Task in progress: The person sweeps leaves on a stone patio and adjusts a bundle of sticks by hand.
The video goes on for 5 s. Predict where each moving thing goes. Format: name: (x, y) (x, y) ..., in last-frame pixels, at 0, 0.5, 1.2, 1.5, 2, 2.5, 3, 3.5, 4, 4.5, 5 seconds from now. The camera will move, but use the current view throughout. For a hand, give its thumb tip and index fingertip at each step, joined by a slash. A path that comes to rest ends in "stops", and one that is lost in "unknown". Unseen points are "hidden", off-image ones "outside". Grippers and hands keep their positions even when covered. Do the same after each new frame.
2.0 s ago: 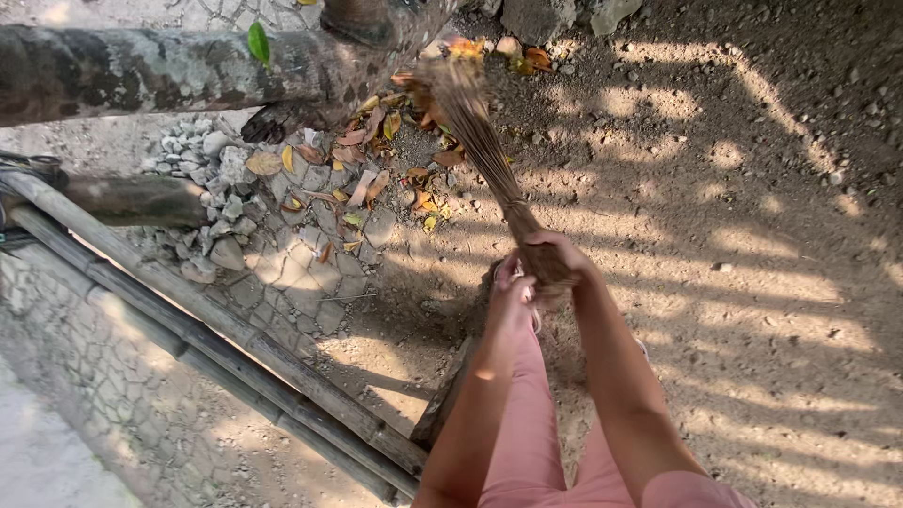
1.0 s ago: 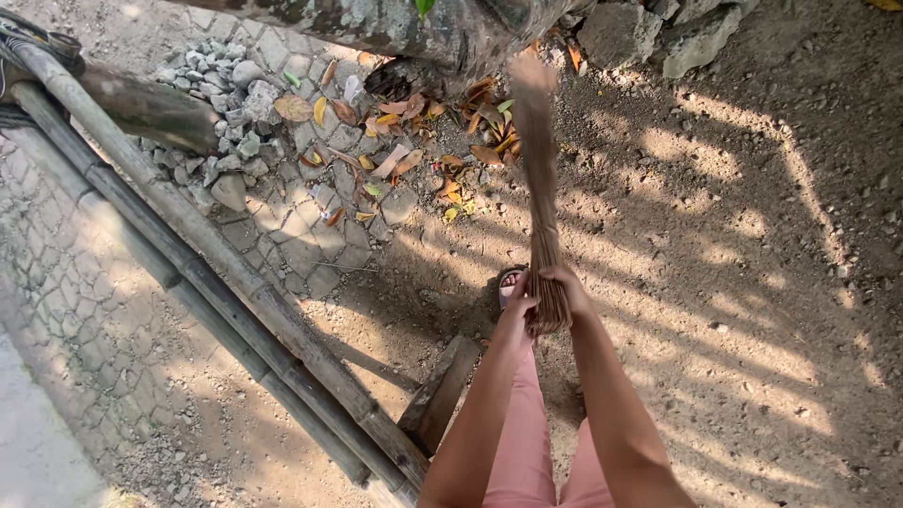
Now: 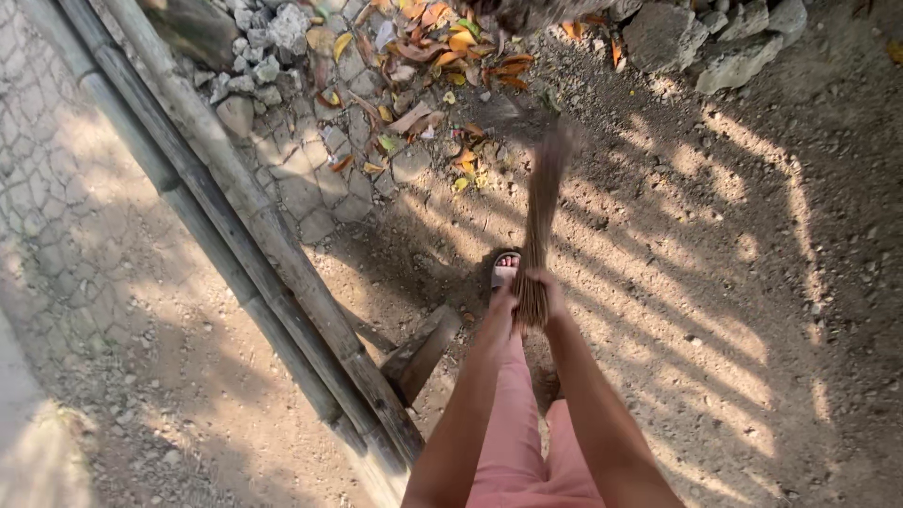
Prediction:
stick broom: (540, 219) (516, 270) (469, 239) (448, 272) (424, 239) (444, 231) (439, 259) (367, 230) (367, 178) (338, 99) (309, 6)
pile of fallen leaves: (430, 71) (430, 71) (416, 100) (465, 63) stops
left hand: (513, 299)/(512, 272) (496, 354)/(493, 322) (481, 338)/(470, 307) (452, 314)/(450, 290) (478, 344)/(457, 310) (472, 305)/(463, 277) (474, 310)/(460, 288) (430, 274)/(399, 263) (388, 244)/(367, 228) (334, 191)/(336, 186) (292, 116)/(306, 125)
right hand: (530, 272)/(520, 271) (510, 319)/(502, 316) (485, 300)/(474, 289) (457, 282)/(447, 284) (475, 298)/(462, 312) (467, 261)/(460, 263) (479, 271)/(476, 281) (424, 239)/(424, 252) (406, 212)/(416, 218) (375, 151)/(387, 162) (316, 52)/(343, 63)

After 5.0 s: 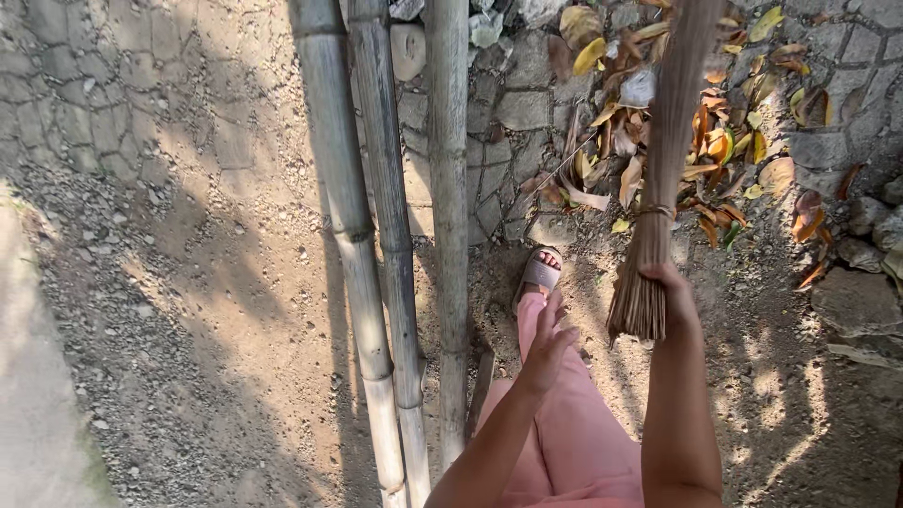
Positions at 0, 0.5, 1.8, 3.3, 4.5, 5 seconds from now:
stick broom: (663, 176) (604, 247) (691, 17) (777, 200) (632, 259) (729, 219)
left hand: (574, 331)/(557, 295) (601, 316)/(595, 293) (624, 193)/(652, 170) (709, 181)/(685, 214) (689, 227)/(693, 232) (710, 211)/(675, 241)
right hand: (645, 273)/(639, 251) (638, 313)/(621, 302) (673, 106)/(654, 110) (697, 205)/(680, 197) (600, 242)/(599, 216) (632, 227)/(626, 214)

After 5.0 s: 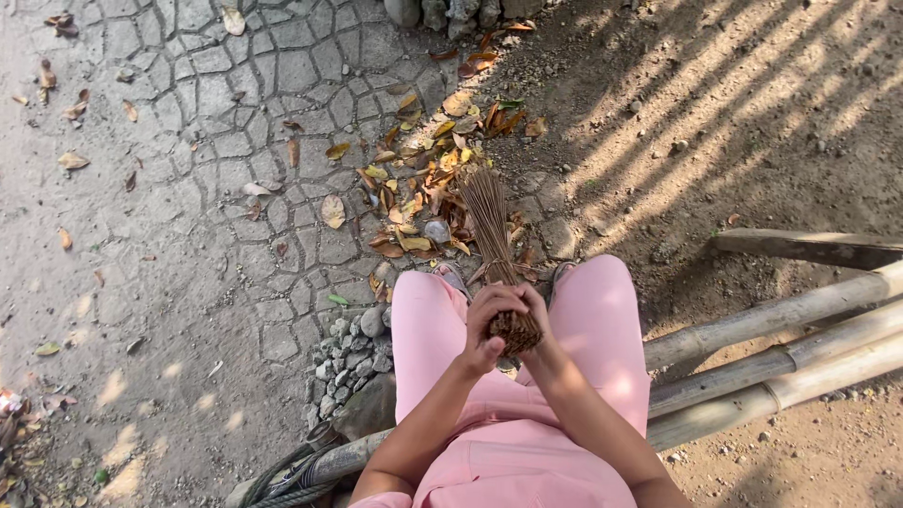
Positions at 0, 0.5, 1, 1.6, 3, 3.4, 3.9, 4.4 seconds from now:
stick broom: (495, 257) (488, 276) (479, 279) (408, 268) (484, 253) (521, 224) (465, 215) (517, 212)
pile of fallen leaves: (435, 181) (435, 181) (397, 185) (397, 183) (377, 198) (377, 198) (344, 192) (363, 184)
left hand: (496, 337)/(519, 309) (454, 300)/(477, 305) (453, 327)/(476, 320) (465, 335)/(465, 322) (515, 324)/(518, 308) (481, 289)/(475, 271) (469, 265)/(464, 253) (479, 262)/(489, 264)
right hand: (523, 282)/(516, 289) (483, 283)/(480, 295) (488, 294)/(482, 306) (462, 290)/(451, 297) (514, 279)/(499, 277) (506, 249)/(500, 255) (523, 245)/(501, 253) (507, 245)/(500, 253)

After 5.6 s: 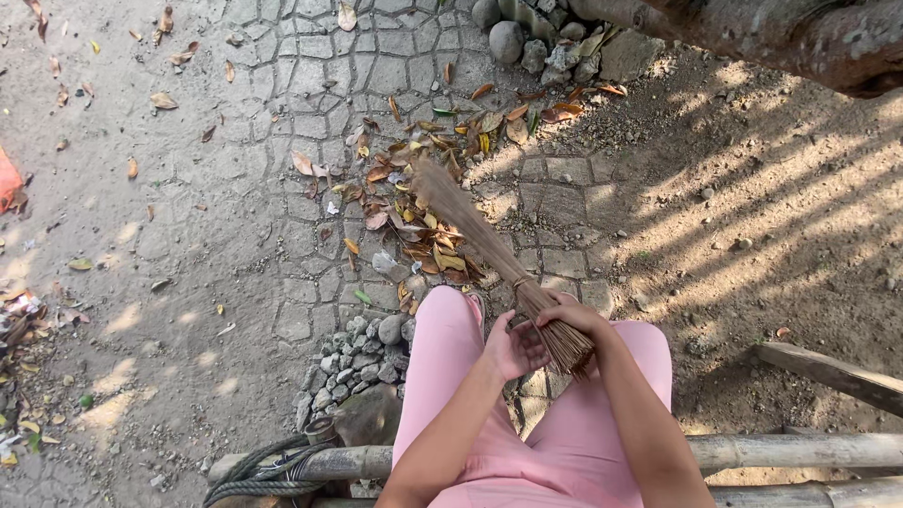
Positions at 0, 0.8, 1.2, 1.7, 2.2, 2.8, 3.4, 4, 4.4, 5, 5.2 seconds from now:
stick broom: (505, 262) (630, 167) (590, 152) (627, 134) (623, 158) (657, 160) (556, 174) (592, 159) (578, 153) (446, 196) (512, 181)
pile of fallen leaves: (416, 198) (425, 183) (425, 183) (425, 183) (425, 183) (425, 183) (434, 174) (432, 163) (432, 163) (391, 180) (396, 196)
left hand: (512, 309)/(539, 320) (543, 251)/(568, 254) (546, 227)/(564, 227) (552, 229)/(564, 231) (560, 234)/(572, 234) (560, 240)/(571, 238) (549, 241)/(558, 248) (557, 244)/(565, 247) (552, 243)/(559, 246) (486, 269)/(495, 269) (513, 270)/(523, 267)
right hand: (539, 320)/(530, 293) (612, 206)/(620, 200) (597, 202)/(615, 177) (600, 179)/(618, 167) (639, 193)/(636, 193) (646, 198)/(651, 191) (594, 224)/(593, 197) (595, 198)/(608, 189) (589, 207)/(589, 196) (490, 244)/(487, 231) (535, 239)/(533, 230)

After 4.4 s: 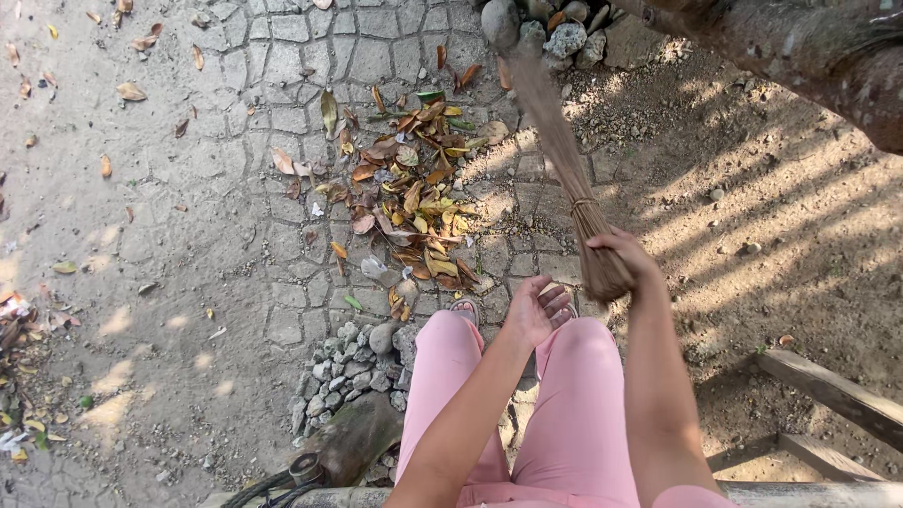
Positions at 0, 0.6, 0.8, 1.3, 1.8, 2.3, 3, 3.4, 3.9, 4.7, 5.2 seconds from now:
stick broom: (573, 181) (428, 224) (500, 211) (408, 202) (449, 133) (372, 124) (358, 190) (476, 290) (329, 227) (342, 257) (266, 238)
pile of fallen leaves: (409, 189) (367, 209) (384, 193) (384, 193) (384, 193) (291, 149) (281, 186) (310, 229) (319, 207) (294, 162) (294, 162)
left hand: (542, 279)/(551, 279) (471, 310)/(481, 308) (499, 315)/(510, 310) (432, 292)/(445, 285) (395, 246)/(426, 241) (430, 196)/(451, 190) (420, 219)/(424, 226) (482, 272)/(495, 273) (426, 273)/(421, 262) (412, 281)/(414, 269) (377, 271)/(385, 256)
right hand: (583, 245)/(584, 227) (476, 280)/(473, 260) (523, 281)/(523, 263) (424, 238)/(432, 243) (454, 188)/(466, 180) (430, 151)/(431, 146) (435, 199)/(436, 207) (472, 250)/(495, 273) (393, 238)/(399, 238) (408, 247)/(407, 244) (324, 238)/(325, 235)

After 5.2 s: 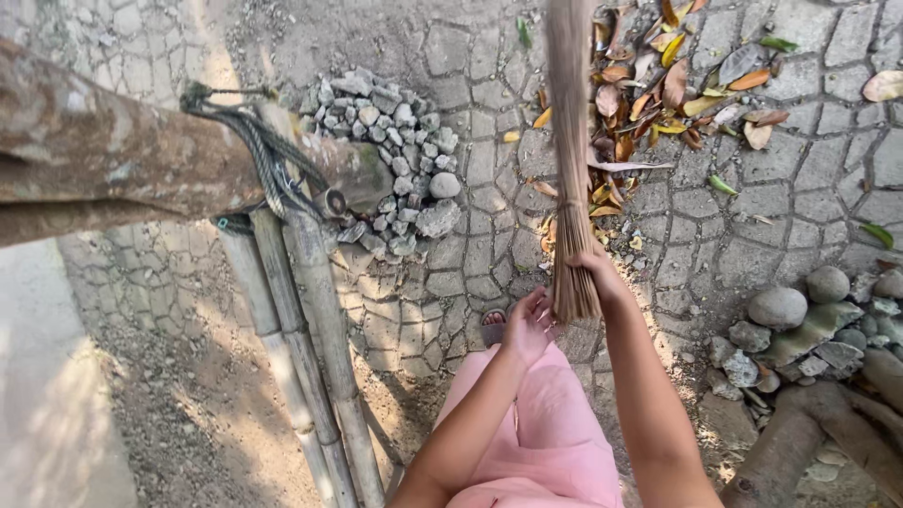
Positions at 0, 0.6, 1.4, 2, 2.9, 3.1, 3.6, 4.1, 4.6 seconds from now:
stick broom: (571, 169) (572, 121) (612, 319) (664, 325) (777, 354) (740, 305) (730, 291) (693, 293) (602, 307)
left hand: (532, 293)/(545, 289) (527, 222)/(547, 232) (602, 295)/(623, 276) (819, 400)/(826, 424) outside outside outside (774, 418)/(801, 440) (661, 368)/(665, 377)
right hand: (570, 262)/(571, 232) (555, 218)/(548, 204) (604, 329)/(589, 314) (700, 345)/(705, 322) (834, 333)/(838, 297) (830, 316)/(832, 271) (804, 313)/(794, 258) (712, 315)/(725, 281) (626, 322)/(640, 309)

